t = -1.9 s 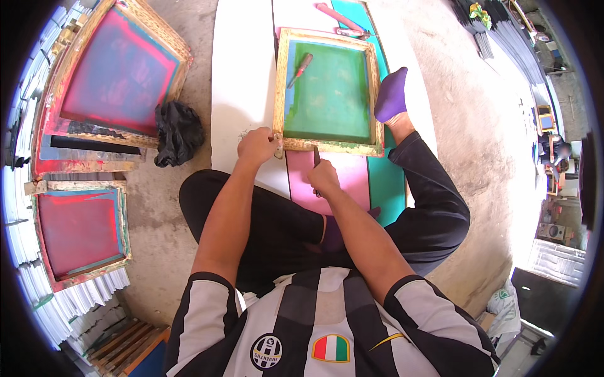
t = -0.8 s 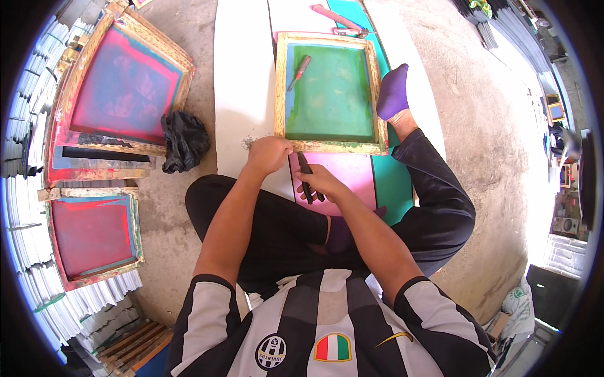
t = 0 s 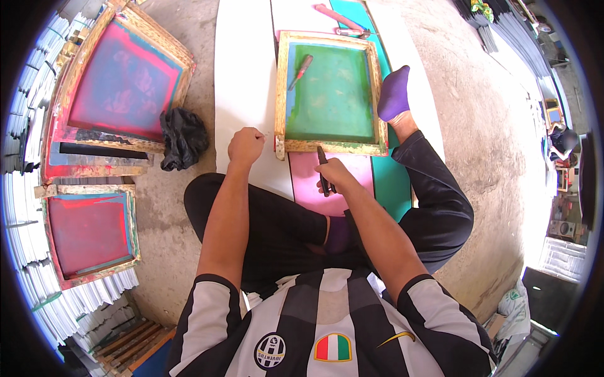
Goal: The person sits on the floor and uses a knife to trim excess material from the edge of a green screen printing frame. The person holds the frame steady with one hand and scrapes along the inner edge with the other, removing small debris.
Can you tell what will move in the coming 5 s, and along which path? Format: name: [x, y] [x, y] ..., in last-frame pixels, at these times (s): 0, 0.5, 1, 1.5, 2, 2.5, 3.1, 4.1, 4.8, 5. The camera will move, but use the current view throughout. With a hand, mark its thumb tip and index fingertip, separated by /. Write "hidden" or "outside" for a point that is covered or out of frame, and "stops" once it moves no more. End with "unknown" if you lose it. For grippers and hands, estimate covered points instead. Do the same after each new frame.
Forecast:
black pliers: [324, 167] [321, 165] [319, 160] [318, 159] [308, 162] [321, 171] [324, 166] [322, 165] stops
left hand: [263, 138]/[261, 137] [258, 140]/[256, 140] [260, 135]/[252, 137] [277, 136]/[270, 141] [288, 138]/[283, 145] [292, 141]/[287, 147] [293, 142]/[287, 148] [294, 143]/[289, 147] [298, 145]/[290, 151] [298, 145]/[290, 151]
right hand: [316, 168]/[319, 174] [317, 170]/[316, 173] [314, 170]/[317, 170] [314, 168]/[319, 167] [307, 171]/[310, 167] [311, 171]/[312, 172] stops

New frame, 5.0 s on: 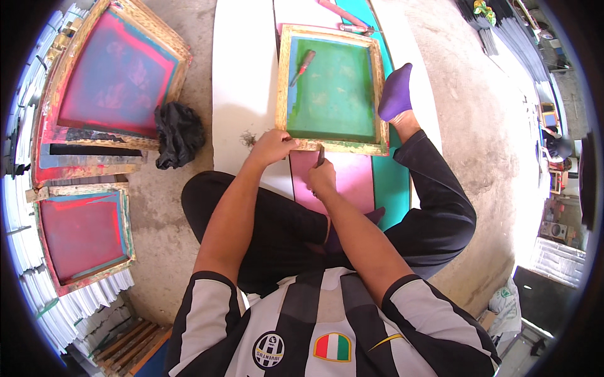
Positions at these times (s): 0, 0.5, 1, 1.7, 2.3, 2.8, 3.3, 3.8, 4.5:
black pliers: [320, 159] [299, 161] [314, 165] [329, 158] [326, 155] [324, 158] [304, 163] [324, 163] [328, 158]
left hand: [299, 142]/[290, 147] [295, 143]/[292, 149] [262, 131]/[256, 137] [273, 131]/[261, 137] [277, 132]/[267, 138] [277, 134]/[265, 138] [294, 152]/[294, 148] [258, 139]/[253, 138] [261, 137]/[253, 140]
right hand: [315, 166]/[315, 168] [297, 172]/[297, 168] [308, 168]/[309, 168] [325, 164]/[328, 163] [333, 165]/[331, 158] [326, 169]/[326, 160] [306, 173]/[307, 167] [316, 164]/[319, 167] [324, 163]/[324, 160]

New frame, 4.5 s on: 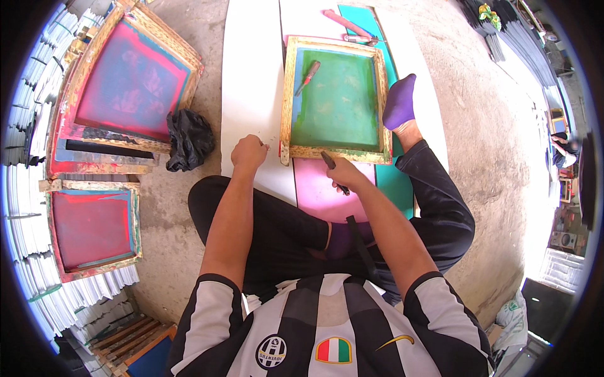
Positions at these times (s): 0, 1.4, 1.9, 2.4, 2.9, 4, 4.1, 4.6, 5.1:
black pliers: [332, 167] [317, 175] [334, 167] [333, 167] [331, 162] [314, 173] [317, 178] [333, 170] [332, 163]
left hand: [267, 146]/[260, 148] [298, 157]/[297, 157] [262, 146]/[259, 145] [264, 148]/[260, 147] [264, 145]/[257, 146] [303, 160]/[304, 158] [300, 157]/[299, 156] [261, 150]/[251, 148] [266, 147]/[255, 146]
right hand: [327, 172]/[328, 169] [314, 182]/[317, 181] [328, 171]/[333, 174] [329, 171]/[332, 174] [333, 173]/[335, 165] [311, 182]/[315, 180] [311, 182]/[314, 184] [327, 176]/[329, 180] [331, 171]/[331, 174]

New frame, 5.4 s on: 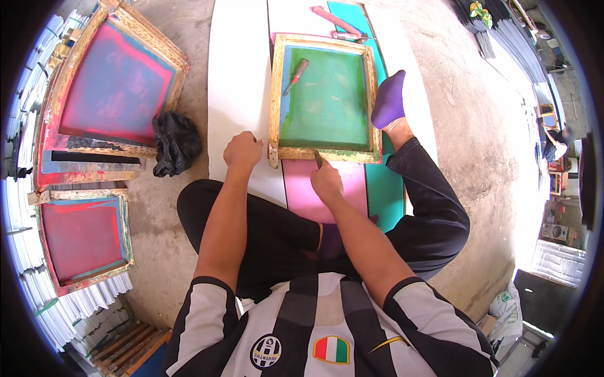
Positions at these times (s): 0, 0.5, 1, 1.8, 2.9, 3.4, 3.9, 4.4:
black pliers: [319, 161] [318, 174] [318, 172] [314, 169] [316, 168] [315, 166] [333, 170] [331, 174]
left hand: [262, 142]/[253, 144] [271, 139]/[262, 144] [272, 139]/[264, 144] [274, 140]/[264, 144] [275, 141]/[264, 146] [275, 140]/[262, 146] [278, 141]/[267, 143] [307, 168]/[315, 151]
right hand: [318, 171]/[322, 169] [313, 177]/[312, 183] [311, 170]/[311, 179] [309, 169]/[308, 175] [307, 170]/[308, 171] [308, 176]/[308, 176] [324, 169]/[324, 173] [324, 173]/[320, 172]

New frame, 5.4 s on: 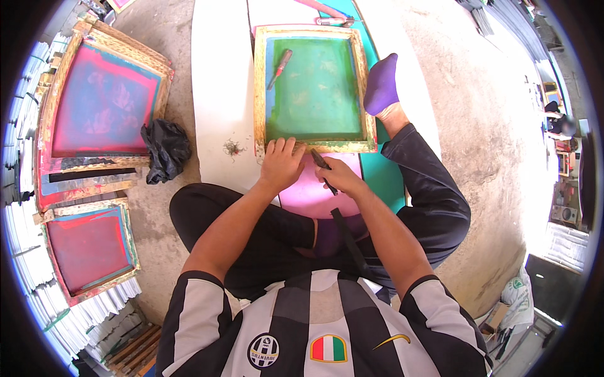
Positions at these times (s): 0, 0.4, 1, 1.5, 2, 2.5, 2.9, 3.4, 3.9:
black pliers: [322, 166] [325, 161] [321, 161] [319, 158] [317, 155] [312, 156] [313, 159] [321, 157] [297, 171]
left hand: [301, 164]/[305, 145] [302, 148]/[302, 140] [304, 142]/[302, 140] [299, 144]/[303, 142] [297, 144]/[303, 142] [288, 135]/[290, 127] [289, 135]/[289, 129] [291, 135]/[291, 130] [283, 157]/[284, 150]
right hand: [317, 171]/[317, 171] [320, 165]/[323, 165] [317, 166]/[319, 165] [316, 164]/[318, 162] [316, 162]/[319, 164] [309, 169]/[311, 161] [309, 170]/[312, 167] [313, 161]/[319, 160] [290, 173]/[295, 176]

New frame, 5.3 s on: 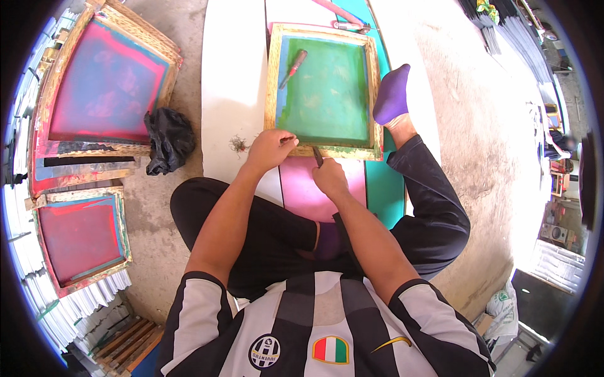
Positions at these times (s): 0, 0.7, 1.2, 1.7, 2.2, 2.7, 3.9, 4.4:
black pliers: [318, 157] [317, 158] [318, 159] [309, 171] [249, 165] [251, 169] [331, 161] [331, 159]
left hand: [297, 142]/[293, 138] [297, 145]/[293, 141] [296, 145]/[293, 142] [294, 146]/[292, 146] [238, 140]/[244, 143] [238, 148]/[238, 153] [276, 146]/[267, 139] [277, 145]/[269, 138]
right hand: [318, 169]/[323, 169] [316, 169]/[321, 169] [314, 169]/[318, 169] [301, 177]/[306, 181] [238, 162]/[239, 169] [241, 172]/[246, 177] [323, 162]/[332, 171] [329, 166]/[331, 170]

